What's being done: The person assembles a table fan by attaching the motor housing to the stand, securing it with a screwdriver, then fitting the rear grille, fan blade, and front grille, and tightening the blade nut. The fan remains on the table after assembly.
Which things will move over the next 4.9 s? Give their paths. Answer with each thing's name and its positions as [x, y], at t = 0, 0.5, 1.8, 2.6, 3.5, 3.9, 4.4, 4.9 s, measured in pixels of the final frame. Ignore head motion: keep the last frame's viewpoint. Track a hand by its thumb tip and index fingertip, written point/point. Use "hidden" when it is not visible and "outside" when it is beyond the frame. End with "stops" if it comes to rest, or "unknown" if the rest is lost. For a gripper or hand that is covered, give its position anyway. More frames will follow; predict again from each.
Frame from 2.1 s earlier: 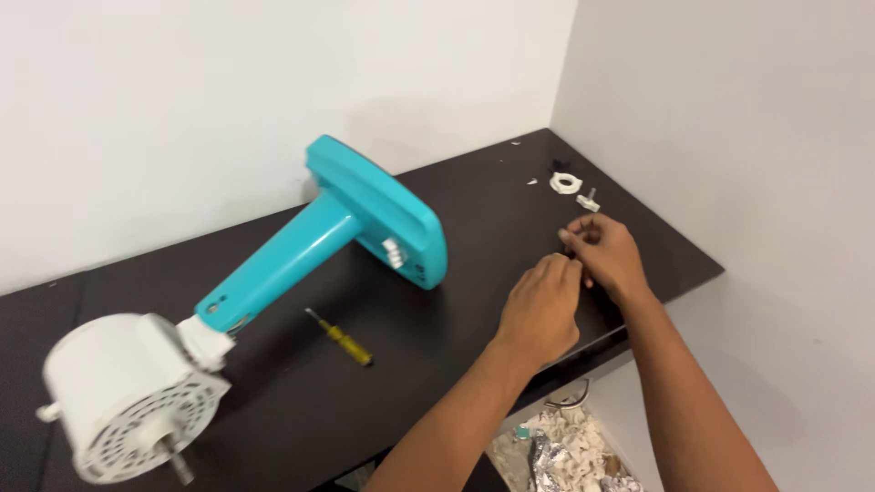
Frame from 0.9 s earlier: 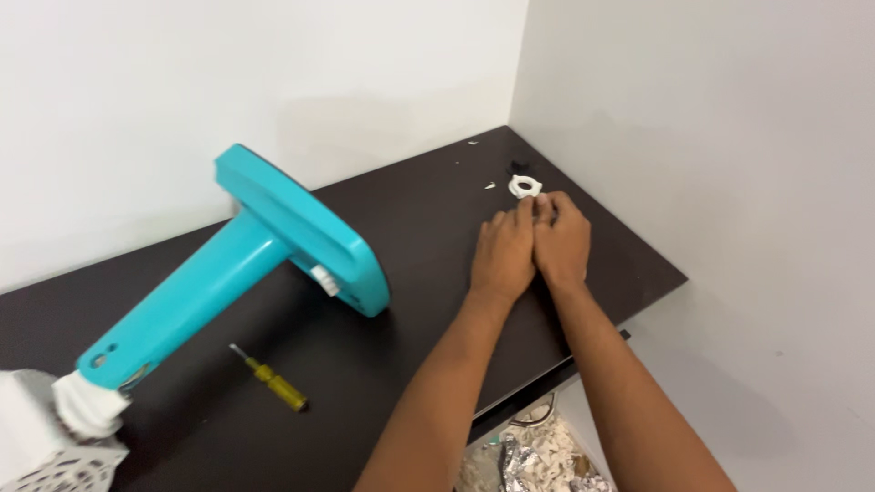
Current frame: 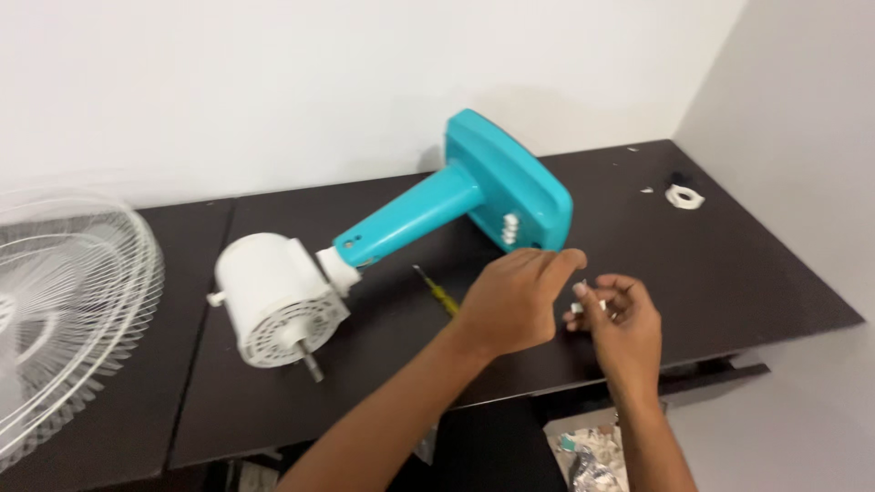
white wing knob bolt: [585, 303] [396, 265] [315, 237] [313, 236] [319, 230] [320, 236] stops
left hand: [562, 291]/[580, 259] [315, 182]/[332, 148] [319, 164]/[356, 211] [317, 162]/[355, 219] [317, 162]/[346, 228] [316, 162]/[355, 216] [318, 161]/[355, 220] [320, 162]/[352, 224]
right hand: [581, 288]/[595, 280] [396, 271]/[394, 249] [328, 240]/[307, 215] [323, 229]/[337, 208] [311, 230]/[305, 208] [325, 217]/[328, 190] [349, 213]/[355, 203] [344, 214]/[338, 202]

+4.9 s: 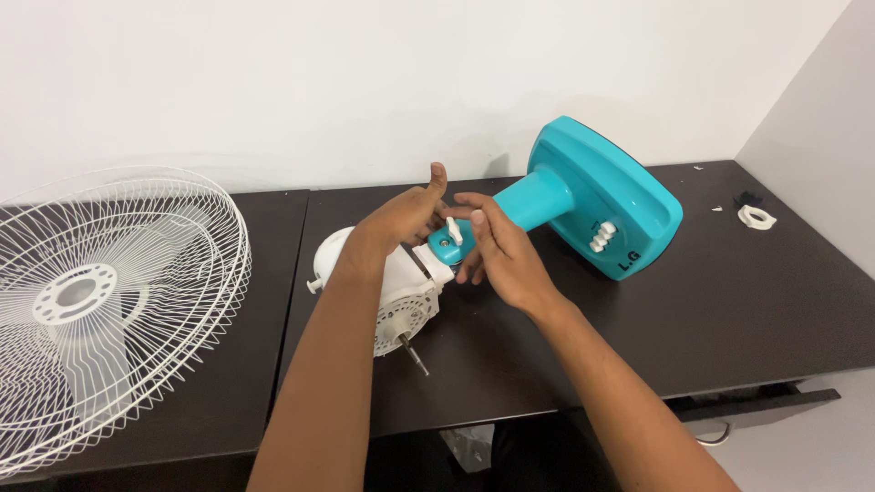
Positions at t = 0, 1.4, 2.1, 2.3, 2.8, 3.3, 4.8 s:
left hand: [440, 161]/[446, 223] [435, 158]/[449, 216] [439, 160]/[450, 217] [438, 162]/[448, 217] [438, 163]/[450, 223] [437, 165]/[449, 224] [448, 203]/[424, 236]
right hand: [477, 210]/[459, 199] [494, 214]/[477, 200] [493, 205]/[487, 220] [457, 243]/[473, 204] [493, 215]/[494, 222] [502, 220]/[494, 226] [449, 272]/[452, 247]

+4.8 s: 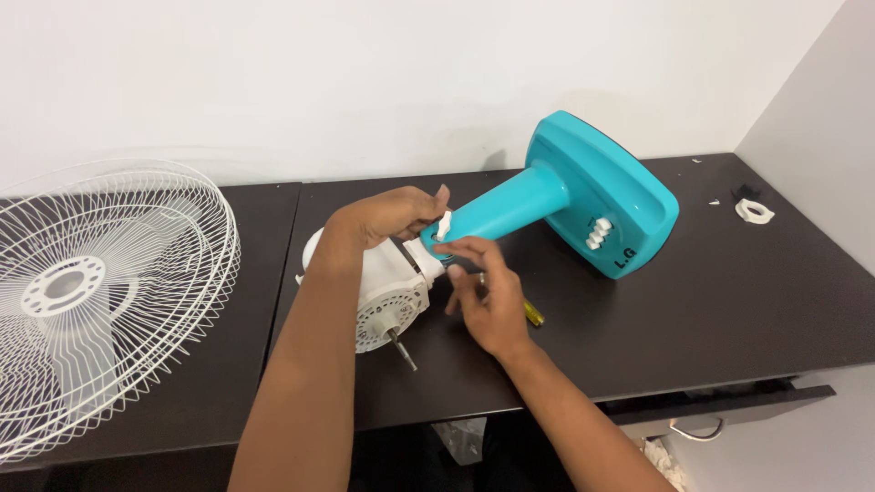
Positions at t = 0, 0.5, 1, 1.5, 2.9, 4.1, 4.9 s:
left hand: [452, 197]/[427, 230] [442, 196]/[448, 221] [446, 229]/[455, 228] [441, 210]/[448, 219] [419, 222]/[447, 226] [428, 161]/[440, 225] [428, 160]/[427, 223]
right hand: [452, 267]/[455, 242] [459, 258]/[472, 226] [456, 261]/[457, 251] [451, 269]/[468, 237] [451, 268]/[466, 249] [435, 240]/[428, 220] [422, 233]/[422, 222]

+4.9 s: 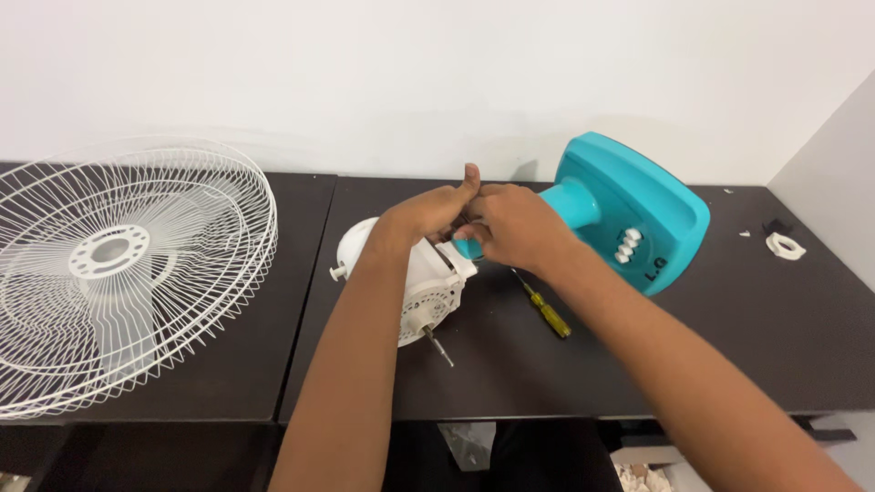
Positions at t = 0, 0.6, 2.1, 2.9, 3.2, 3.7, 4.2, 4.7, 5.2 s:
teal fan stand with white motor housing: [536, 215] [539, 215] [554, 218] [562, 222] [566, 224] [568, 229] [568, 226] [557, 225] [560, 232]
left hand: [473, 164]/[463, 226] [467, 162]/[473, 228] [389, 228]/[388, 204] [424, 368]/[428, 269] [432, 358]/[416, 261] [395, 294]/[384, 226] [368, 204]/[388, 210] [416, 199]/[407, 193] [502, 201]/[469, 203]
right hand: [465, 233]/[465, 223] [461, 238]/[507, 231] [501, 243]/[496, 256] [513, 246]/[513, 231] [517, 240]/[508, 232] [513, 243]/[512, 237] [527, 231]/[519, 228] [535, 227]/[510, 232] [511, 256]/[496, 272]

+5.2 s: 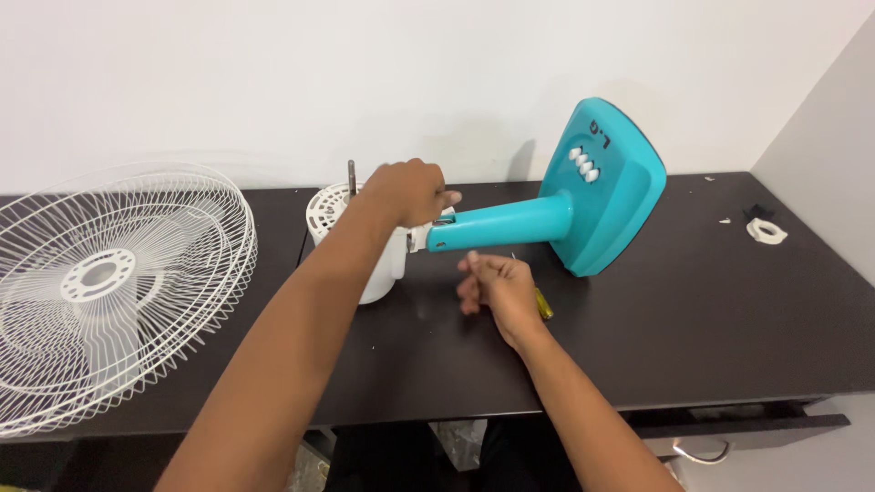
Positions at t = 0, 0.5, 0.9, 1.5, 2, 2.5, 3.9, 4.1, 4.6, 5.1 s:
yellow-handled screwdriver: [540, 301] [525, 271] [487, 288] [474, 286] [467, 281] [461, 278] [461, 272] [467, 280] [460, 279] [458, 276]
left hand: [458, 198]/[427, 204] [457, 241]/[430, 220] stops
right hand: [470, 252]/[460, 270] [515, 280]/[530, 261] [493, 293]/[488, 279] [464, 275]/[464, 256] [460, 268]/[458, 256] [457, 270]/[464, 262] [463, 257]/[452, 277] [457, 266]/[470, 271] [471, 260]/[454, 279] [463, 259]/[448, 281]

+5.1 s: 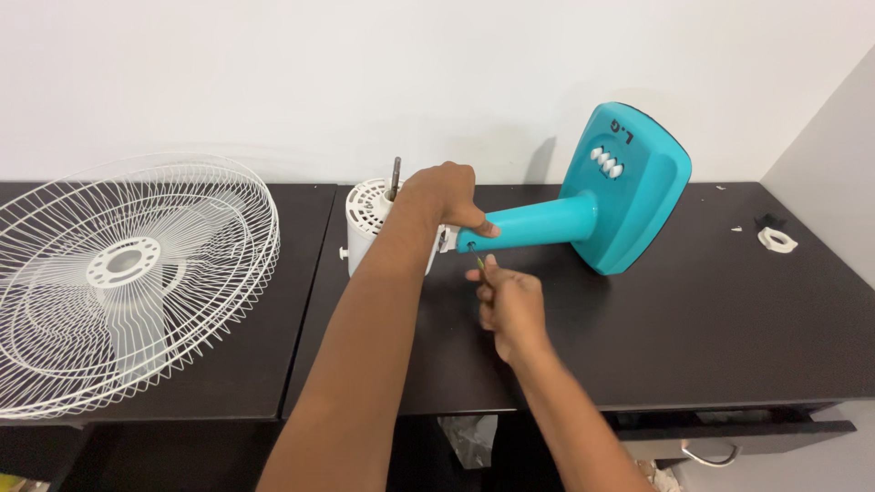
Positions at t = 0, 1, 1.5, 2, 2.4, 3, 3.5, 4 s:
right hand: [486, 257]/[470, 278] [479, 261]/[491, 273] [476, 268]/[491, 275] [491, 255]/[479, 271] [477, 266]/[489, 272] [473, 267]/[488, 278] [489, 255]/[475, 273] [480, 264]/[484, 261]

